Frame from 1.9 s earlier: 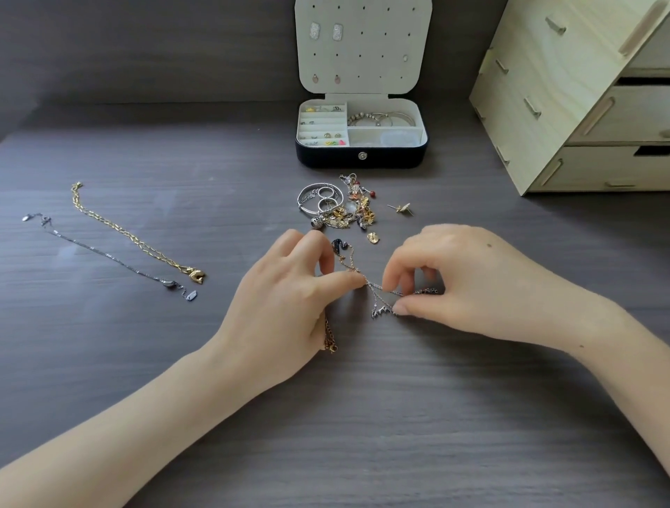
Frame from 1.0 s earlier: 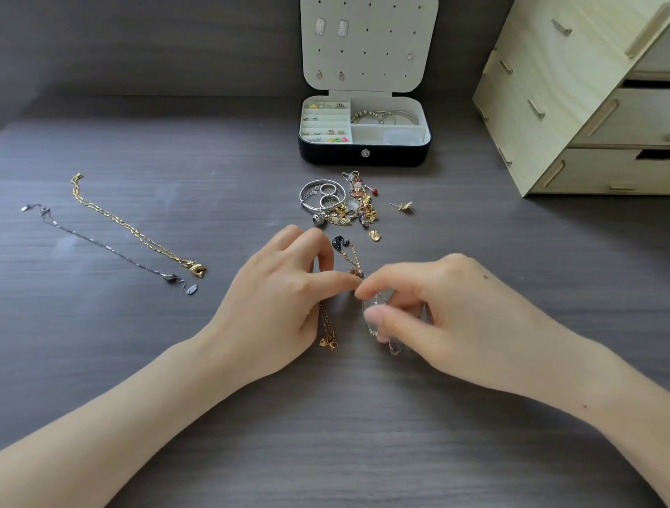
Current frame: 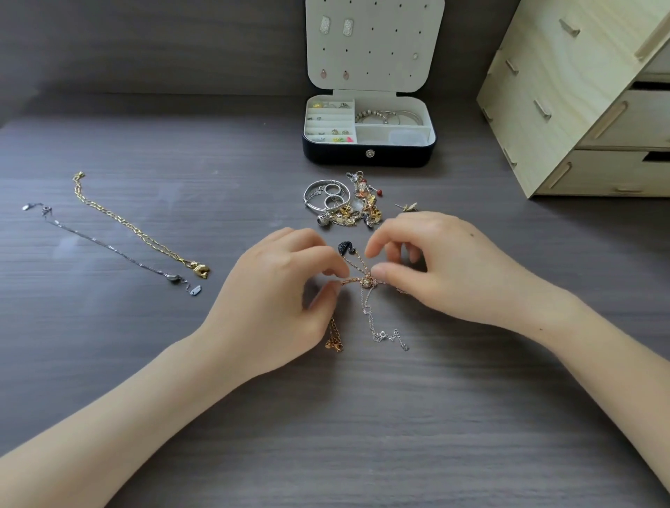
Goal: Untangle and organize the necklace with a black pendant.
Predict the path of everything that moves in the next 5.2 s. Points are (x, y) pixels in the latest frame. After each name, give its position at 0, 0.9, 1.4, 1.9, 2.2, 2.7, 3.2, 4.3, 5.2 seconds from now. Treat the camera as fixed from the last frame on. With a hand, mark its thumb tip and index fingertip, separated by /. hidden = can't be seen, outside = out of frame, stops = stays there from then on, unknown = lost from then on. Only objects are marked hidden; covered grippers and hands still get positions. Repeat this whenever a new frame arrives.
tangled gold and silver necklaces with black pendant: (366, 283) (366, 283) (365, 291) (355, 285) (357, 289) (365, 282) (363, 283) (362, 281) (352, 276)
left hand: (330, 277)/(341, 277) (345, 274)/(349, 275) (329, 320)/(344, 324) (338, 330)/(351, 336) (350, 300)/(344, 295) (353, 281)/(356, 281) (360, 274)/(357, 278) (357, 274)/(351, 281) (343, 268)/(342, 280)
right hand: (369, 266)/(366, 258) (369, 342)/(386, 330) (342, 232)/(354, 237) (321, 244)/(325, 238) (341, 255)/(355, 247) (367, 231)/(384, 228) (362, 285)/(364, 279) (366, 267)/(370, 277) (359, 274)/(356, 277)

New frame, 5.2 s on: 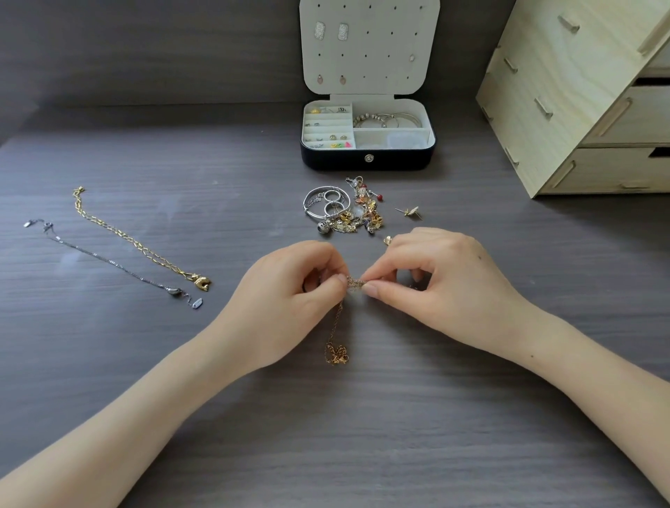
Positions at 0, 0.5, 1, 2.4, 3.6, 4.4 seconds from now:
tangled gold and silver necklaces with black pendant: (354, 285) (357, 294) (364, 288) (360, 301) (361, 293) (368, 291)
left hand: (344, 277)/(344, 289) (348, 290)/(351, 286) (370, 291)/(363, 299) (368, 293)/(362, 299) (359, 294)/(359, 285) (360, 275)/(359, 288)
right hand: (361, 283)/(359, 285) (366, 276)/(359, 282) (367, 274)/(357, 282) (366, 276)/(349, 285) (362, 285)/(358, 290) (365, 297)/(382, 283)

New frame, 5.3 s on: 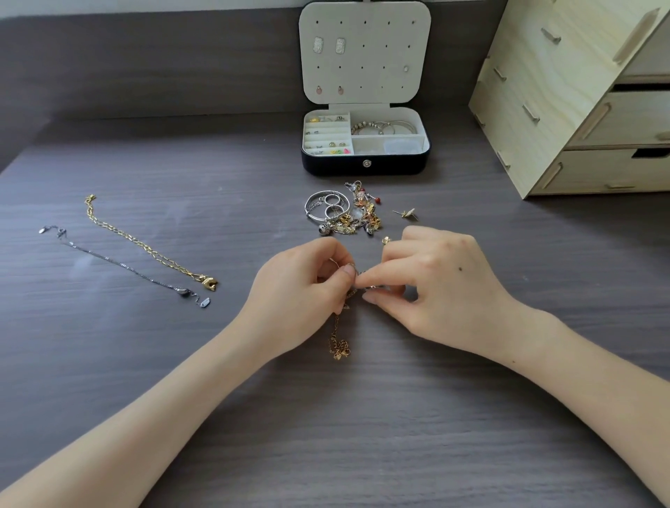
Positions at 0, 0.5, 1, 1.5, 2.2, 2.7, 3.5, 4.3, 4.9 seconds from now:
tangled gold and silver necklaces with black pendant: (351, 293) (350, 302) (352, 302) (342, 298) (344, 295) (334, 295) (335, 298) (337, 301) (343, 299)
left hand: (353, 263)/(351, 278) (350, 268)/(350, 277) (349, 269)/(339, 281) (353, 250)/(341, 262) (325, 273)/(339, 276) (301, 299)/(303, 299) (317, 300)/(326, 296) (324, 294)/(331, 295) (340, 289)/(336, 292)
right hand: (361, 292)/(353, 293) (370, 303)/(378, 298) (373, 296)/(377, 294) (374, 317)/(383, 315) (369, 295)/(392, 295) (360, 265)/(374, 270) (348, 288)/(350, 288) (341, 288)/(344, 289) (345, 285)/(349, 287)

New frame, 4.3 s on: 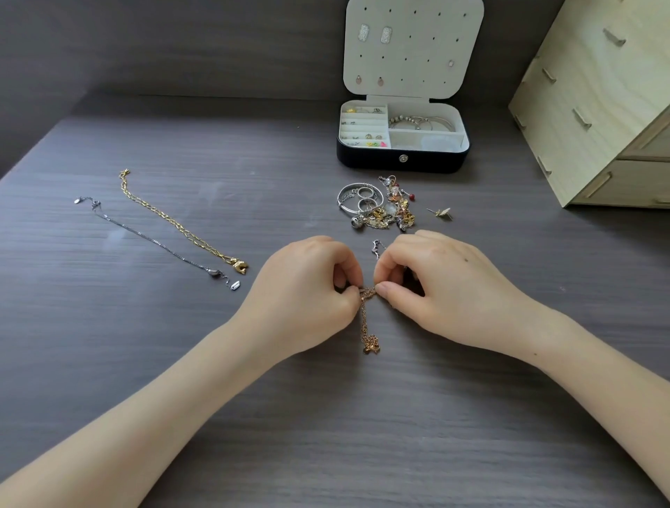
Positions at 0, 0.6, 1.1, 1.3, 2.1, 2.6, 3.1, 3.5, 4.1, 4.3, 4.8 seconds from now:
tangled gold and silver necklaces with black pendant: (367, 295) (374, 294) (379, 288) (382, 285) (378, 290) (378, 291) (380, 286) stops
left hand: (353, 287)/(362, 288) (371, 284)/(367, 286) (376, 282)/(375, 287) (372, 281)/(371, 287) (373, 280)/(374, 286) (363, 286)/(363, 286) (364, 290)/(364, 285) (367, 277)/(362, 272) (354, 271)/(358, 262) (350, 272)/(354, 261) (354, 268)/(379, 267)
right hand: (372, 282)/(375, 284) (378, 280)/(382, 283) (384, 275)/(386, 279) (390, 271)/(397, 279) (389, 272)/(379, 275) (381, 276)/(388, 280) (389, 258)/(386, 268) (389, 257)/(369, 268) (379, 279)/(370, 266) (383, 282)/(375, 275) (376, 267)/(379, 277)

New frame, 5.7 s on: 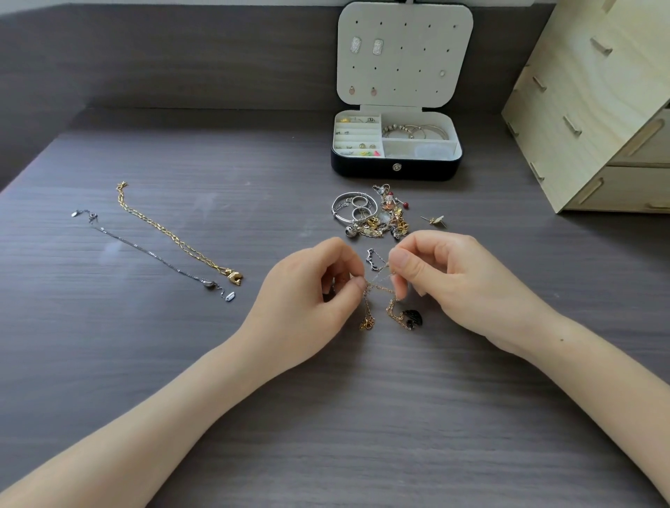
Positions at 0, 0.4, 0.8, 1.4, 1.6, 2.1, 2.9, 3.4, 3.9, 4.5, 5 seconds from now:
tangled gold and silver necklaces with black pendant: (377, 289) (375, 290) (378, 291) (368, 284) (370, 285) (368, 296) (366, 307) (364, 306) (371, 318) (372, 328) (381, 334)
left hand: (363, 281)/(361, 280) (359, 273)/(361, 270) (376, 303)/(358, 302) (344, 256)/(335, 261) (354, 270)/(342, 263) (343, 299)/(335, 305) (368, 301)/(347, 310) (343, 287)/(332, 307) (336, 287)/(329, 299) (332, 293)/(322, 300) (370, 343)/(371, 344)
right hand: (383, 249)/(390, 276) (385, 245)/(392, 279) (387, 245)/(391, 277) (382, 251)/(390, 278) (381, 249)/(389, 275) (382, 256)/(392, 283) (373, 309)/(392, 323) (375, 319)/(397, 333) (390, 383)/(416, 355) (387, 380)/(389, 366) (380, 331)/(384, 333)

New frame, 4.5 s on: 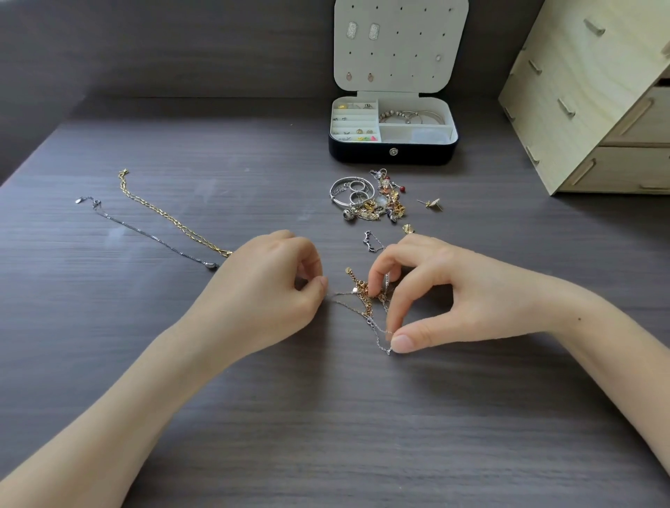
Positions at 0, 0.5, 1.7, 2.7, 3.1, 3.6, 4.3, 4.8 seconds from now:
tangled gold and silver necklaces with black pendant: (368, 304) (377, 310) (362, 296) (363, 296) (361, 301) (357, 313) (361, 307) (369, 302)
left hand: (330, 272)/(320, 279) (367, 319)/(368, 321) (318, 315)/(380, 327) (322, 318)/(378, 331) (339, 345)/(385, 337) (349, 316)/(340, 318) (346, 302)/(342, 311) (361, 306)/(356, 305)
right hand: (383, 351)/(385, 340) (376, 306)/(380, 309) (353, 270)/(359, 276) (351, 272)/(358, 276) (358, 315)/(372, 314) (350, 307)/(357, 310) (358, 293)/(364, 295) (361, 284)/(370, 287)

